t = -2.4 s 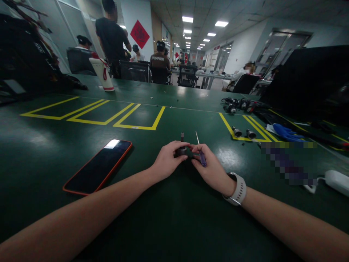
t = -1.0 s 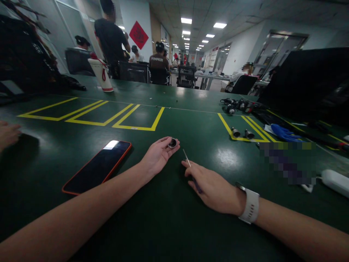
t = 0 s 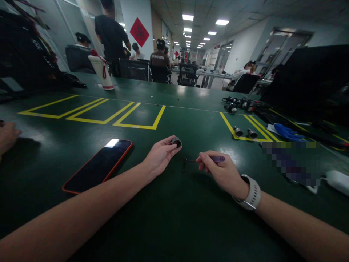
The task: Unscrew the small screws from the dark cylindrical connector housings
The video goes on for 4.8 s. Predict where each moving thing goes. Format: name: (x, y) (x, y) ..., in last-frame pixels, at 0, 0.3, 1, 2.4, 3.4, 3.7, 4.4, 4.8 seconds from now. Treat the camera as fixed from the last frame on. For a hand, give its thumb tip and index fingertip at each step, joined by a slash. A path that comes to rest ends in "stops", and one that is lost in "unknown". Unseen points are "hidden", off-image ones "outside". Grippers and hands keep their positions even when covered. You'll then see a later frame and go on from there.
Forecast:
purple-handled screwdriver: (212, 159) (212, 161) (215, 161) (221, 166) (212, 169) (211, 168) (211, 161) (211, 165)
dark cylindrical connector housing: (177, 143) (178, 143) (181, 145) (180, 146) stops
left hand: (176, 146)/(177, 135) (176, 147)/(177, 135) (182, 149)/(180, 137) stops
right hand: (199, 155)/(196, 164) (199, 157)/(199, 169) (204, 158)/(199, 162) (206, 158)/(203, 174) (198, 163)/(198, 177) (197, 162)/(198, 175) (198, 156)/(197, 169) (200, 161)/(195, 165)

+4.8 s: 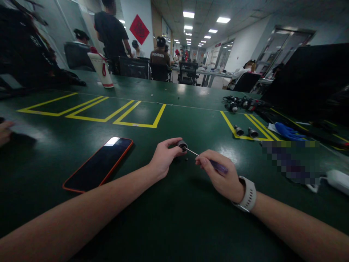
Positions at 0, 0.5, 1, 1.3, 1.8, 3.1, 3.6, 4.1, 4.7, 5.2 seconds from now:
purple-handled screwdriver: (213, 164) (206, 166) (204, 170) (212, 171) (210, 164) (207, 166) (204, 171) (201, 162) (210, 154) hidden
dark cylindrical connector housing: (183, 147) (183, 149) (184, 150) (183, 149) (182, 145) (187, 149) (186, 149) (192, 156) (204, 153) (233, 113)
left hand: (184, 149)/(183, 138) (186, 148)/(185, 140) (187, 148)/(186, 141) (185, 148)/(184, 140) (185, 151)/(181, 136) (188, 149)/(187, 143) (186, 150)/(187, 144) (194, 158)/(193, 150) (197, 158)/(193, 143) (196, 156)/(192, 143)
right hand: (201, 160)/(196, 164) (196, 163)/(191, 164) (194, 167)/(189, 167) (200, 166)/(196, 170) (198, 158)/(197, 169) (197, 163)/(193, 166) (195, 167)/(190, 169) (193, 167)/(189, 161) (204, 155)/(197, 151) (228, 116)/(227, 112)

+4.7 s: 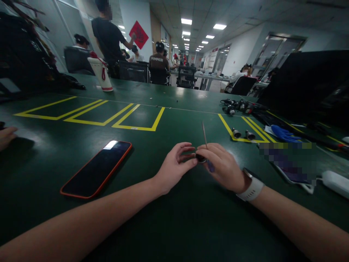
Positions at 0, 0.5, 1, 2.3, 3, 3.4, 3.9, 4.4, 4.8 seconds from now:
purple-handled screwdriver: (208, 157) hidden hidden (194, 161) (208, 164) (210, 161) (232, 154) (218, 167) (220, 167)
dark cylindrical connector housing: (201, 156) (230, 117) (228, 121) (231, 117) stops
dark cylindrical connector housing: (237, 134) (237, 134) (237, 134) (184, 160) (196, 169) (197, 160) (190, 159) (187, 154) (193, 157)
left hand: (196, 161)/(192, 146) (195, 159)/(191, 146) (193, 160)/(191, 147) (190, 161)/(191, 158) (192, 176)/(203, 167) (192, 174)/(206, 171) (185, 164)/(196, 154) (185, 160)/(188, 147) (187, 165)/(196, 165)
right hand: (203, 158)/(196, 154) (225, 119)/(225, 115) (227, 122)/(227, 119) (183, 172)/(187, 161) (204, 177)/(197, 159) (204, 165)/(199, 159) (223, 152)/(220, 158) (207, 168)/(208, 178) (209, 167)/(209, 177)

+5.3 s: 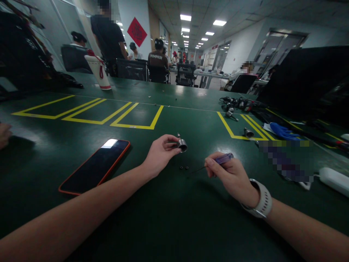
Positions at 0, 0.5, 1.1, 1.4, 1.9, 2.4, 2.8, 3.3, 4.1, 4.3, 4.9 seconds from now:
purple-handled screwdriver: (217, 162) (224, 164) (211, 178) (210, 179) (206, 179) (208, 181) (205, 181) (208, 163) (207, 170) (207, 171) (213, 166)
dark cylindrical connector housing: (182, 146) (183, 149) (184, 153) (184, 152) (184, 154) (184, 153) (185, 153) (181, 149) (180, 150) stops
left hand: (181, 151)/(180, 142) (185, 154)/(185, 141) (187, 155)/(185, 144) (187, 155)/(186, 144) (187, 157)/(187, 146) (185, 155)/(186, 145) (187, 158)/(188, 144) (183, 152)/(181, 141) stops
right hand: (207, 161)/(206, 170) (212, 165)/(206, 163) (201, 178)/(194, 173) (200, 180)/(193, 175) (196, 178)/(191, 175) (198, 180)/(191, 175) (198, 179)/(190, 175) (198, 162)/(194, 160) (196, 170)/(189, 166) (199, 170)/(192, 168) (200, 159)/(201, 172)

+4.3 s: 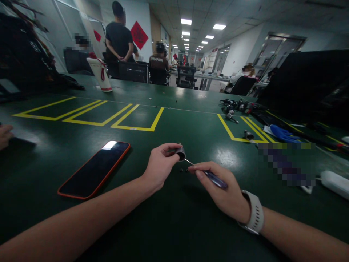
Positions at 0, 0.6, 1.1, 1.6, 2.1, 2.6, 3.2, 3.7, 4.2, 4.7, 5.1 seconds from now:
purple-handled screwdriver: (208, 175) (214, 169) (216, 165) (215, 174) (211, 180) (209, 185) (206, 187) (215, 174) (213, 171) (219, 169) (215, 171)
tiny black screw: (187, 170) (187, 170) (188, 177) (186, 156) hidden hidden hidden hidden hidden hidden hidden
tiny black screw: (182, 170) (182, 170) (182, 170) (182, 170) (182, 170) (182, 170) (182, 170) (182, 170) (187, 179) (182, 171) (185, 154)
right hand: (200, 174)/(193, 172) (201, 162)/(202, 175) (207, 156)/(208, 169) (204, 171)/(198, 174) (199, 177)/(193, 178) (198, 179)/(193, 182) (196, 179)/(192, 181) (202, 169)/(201, 181) (198, 167)/(202, 181) (205, 163)/(202, 175) (203, 167)/(197, 170)

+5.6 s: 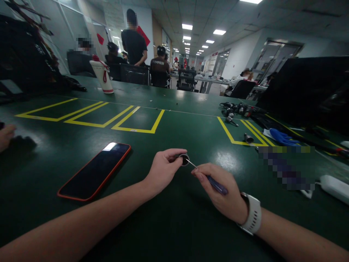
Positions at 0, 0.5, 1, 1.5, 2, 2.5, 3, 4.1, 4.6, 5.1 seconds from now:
purple-handled screwdriver: (210, 180) (208, 183) (207, 178) (207, 173) (210, 165) (233, 133) hidden (240, 125) (192, 155) (196, 154)
dark cylindrical connector housing: (184, 159) (184, 160) (190, 165) (200, 173) (201, 166) (231, 133) (239, 135) hidden (233, 136) (233, 136)
dark cylindrical connector housing: (249, 138) (249, 138) (249, 138) (249, 138) (249, 138) hidden hidden (238, 127) (184, 158) (187, 156)
left hand: (185, 158)/(190, 151) (184, 159)/(189, 152) (191, 166)/(194, 153) (199, 173)/(200, 155) (199, 173)/(198, 154) (196, 169)/(196, 154) (196, 170)/(198, 157) (193, 163)/(195, 155) (189, 159)/(187, 150) (184, 160)/(189, 153)
right hand: (199, 177)/(195, 178) (197, 180)/(192, 180) (198, 181)/(193, 174) (199, 177)/(196, 171) (200, 172)/(200, 163) (229, 135)/(229, 131) (239, 136)/(242, 133) (231, 132)/(234, 122) (187, 165)/(185, 154) (192, 160)/(188, 150)

